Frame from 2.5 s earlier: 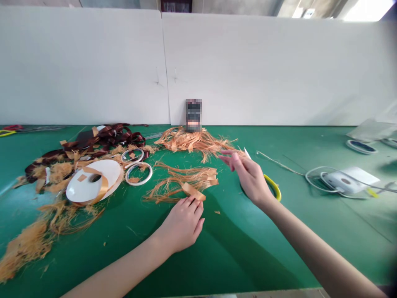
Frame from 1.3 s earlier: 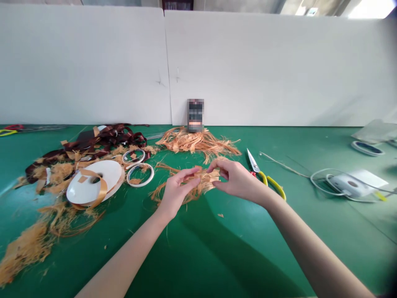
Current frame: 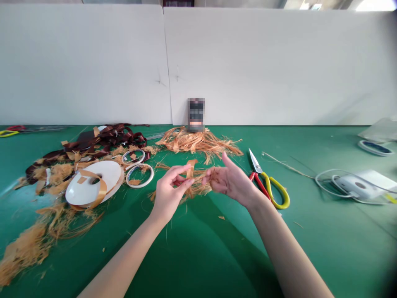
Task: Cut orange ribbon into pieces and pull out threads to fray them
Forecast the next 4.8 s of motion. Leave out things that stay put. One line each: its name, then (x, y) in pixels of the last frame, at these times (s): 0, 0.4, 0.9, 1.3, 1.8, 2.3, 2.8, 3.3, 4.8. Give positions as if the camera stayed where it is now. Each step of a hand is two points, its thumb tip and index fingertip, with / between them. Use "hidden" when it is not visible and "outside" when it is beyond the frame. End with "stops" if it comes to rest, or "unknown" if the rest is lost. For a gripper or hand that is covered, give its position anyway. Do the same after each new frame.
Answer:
frayed orange ribbon piece: (190, 171) (194, 172) (195, 176) (192, 174) (194, 179) (204, 180) (205, 182) (204, 180) (167, 182)
left hand: (194, 180)/(192, 167) (198, 184)/(197, 172) (198, 185)/(197, 173) (197, 184)/(195, 171) (198, 186)/(197, 171) (202, 188)/(200, 174) (208, 198)/(207, 185) (203, 190)/(200, 173) (161, 182)/(161, 177)
right hand: (223, 152)/(209, 178) (222, 160)/(212, 156) (227, 153)/(226, 175) (226, 154)/(208, 187) (215, 168)/(218, 154) (221, 158)/(222, 184) (213, 162)/(215, 183) (218, 164)/(218, 176) (252, 187)/(245, 182)

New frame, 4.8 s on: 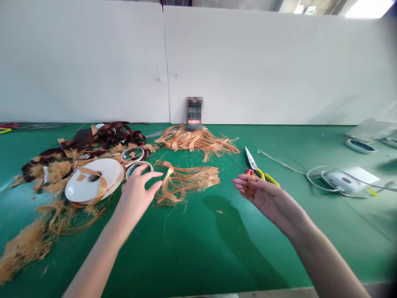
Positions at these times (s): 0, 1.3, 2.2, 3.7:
frayed orange ribbon piece: (167, 178) (203, 185) (202, 185) (203, 188)
left hand: (161, 178)/(162, 174) (205, 194)/(207, 199) (218, 201)/(211, 192) (206, 188)/(206, 194)
right hand: (248, 182)/(241, 177) (222, 193)/(208, 179) (255, 184)/(224, 181) (237, 200)/(223, 193)

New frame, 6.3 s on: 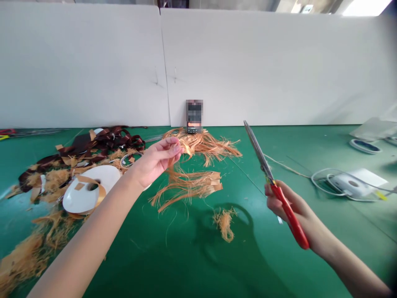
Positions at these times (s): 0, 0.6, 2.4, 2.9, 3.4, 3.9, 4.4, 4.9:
red and yellow handled scissors: hidden (223, 131) (237, 182) (233, 186) (249, 178) (274, 184) (273, 189) (273, 189)
frayed orange ribbon piece: (176, 157) (181, 143) (168, 149) (171, 151) (158, 181) (158, 181) (158, 181) hidden
clump of orange threads: (225, 223) (225, 223) (225, 223) (225, 223) (225, 223) (225, 223) (225, 227) (229, 169)
left hand: (179, 149)/(177, 142) (185, 152)/(183, 141) (174, 164)/(180, 147) (178, 168)/(185, 150) (174, 160)/(177, 141) (161, 153)/(163, 142) (166, 160)/(167, 152) (175, 172)/(179, 164)

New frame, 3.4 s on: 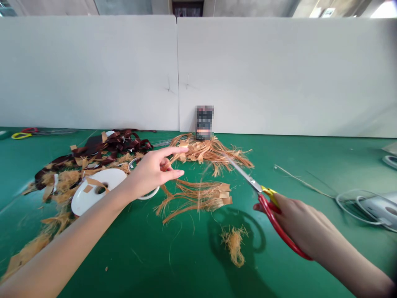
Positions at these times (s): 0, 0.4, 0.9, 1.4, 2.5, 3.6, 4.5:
red and yellow handled scissors: (264, 197) (292, 205) (294, 213) stops
frayed orange ribbon piece: hidden hidden hidden hidden hidden (221, 208) (237, 148)
clump of orange threads: (234, 245) (234, 245) (235, 249) (240, 181) (339, 119) hidden hidden
left hand: (183, 172)/(187, 151) (170, 164)/(172, 151) (174, 171)/(175, 161) (183, 185)/(187, 175) (214, 190)/(215, 178) (117, 161)/(119, 146) (228, 175)/(224, 176)
right hand: (261, 202)/(275, 215) (285, 205)/(307, 227) (239, 257)/(228, 247) (242, 181)/(237, 178) (331, 123)/(353, 104) (228, 196)/(229, 197) (232, 145)/(230, 150)

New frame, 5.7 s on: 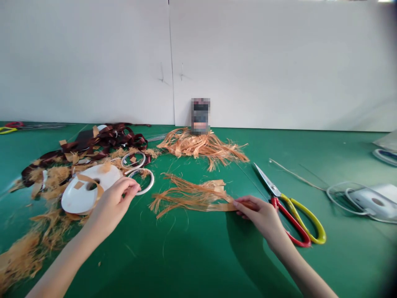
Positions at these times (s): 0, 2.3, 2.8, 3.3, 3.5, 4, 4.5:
red and yellow handled scissors: (285, 204) hidden (263, 237) (260, 237) (260, 237) (261, 237) (271, 227)
frayed orange ribbon piece: (214, 208) (195, 179) (198, 182) (199, 192) (199, 194) (198, 193) (189, 191)
left hand: (140, 187)/(140, 192) (202, 189)/(206, 169) (205, 197)/(208, 169) (205, 207)/(214, 182) (205, 210)/(214, 184) (204, 210)/(212, 179) (196, 196)/(200, 160)

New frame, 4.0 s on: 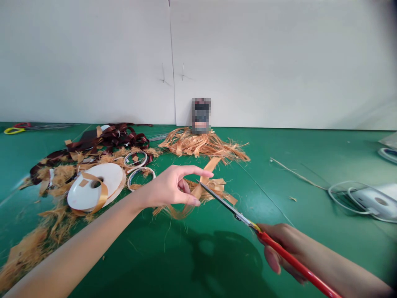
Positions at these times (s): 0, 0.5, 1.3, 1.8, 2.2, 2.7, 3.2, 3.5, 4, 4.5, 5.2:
red and yellow handled scissors: (259, 233) (269, 223) (283, 210) stops
frayed orange ribbon piece: (197, 190) (188, 189) (197, 187) (208, 198) hidden hidden hidden hidden hidden hidden hidden
bundle of frayed orange ribbons: (212, 191) (212, 191) (212, 191) (212, 191) (206, 191) (211, 187) (217, 189) (211, 188) (204, 186) (213, 187) (216, 184)
short orange ribbon offcut: hidden (193, 155) (187, 163) hidden hidden hidden hidden hidden hidden hidden hidden
frayed orange ribbon piece: hidden hidden hidden hidden hidden hidden hidden hidden (168, 186) (168, 186) (181, 205)
left hand: (202, 207)/(212, 177) (195, 193)/(199, 159) (190, 182)/(189, 160) (140, 171)/(135, 169) (210, 205)/(207, 183) (202, 189)/(205, 185) (211, 201)/(204, 181) (198, 206)/(197, 181) (158, 221)/(158, 195) (157, 238)/(163, 215) (180, 214)/(180, 211)

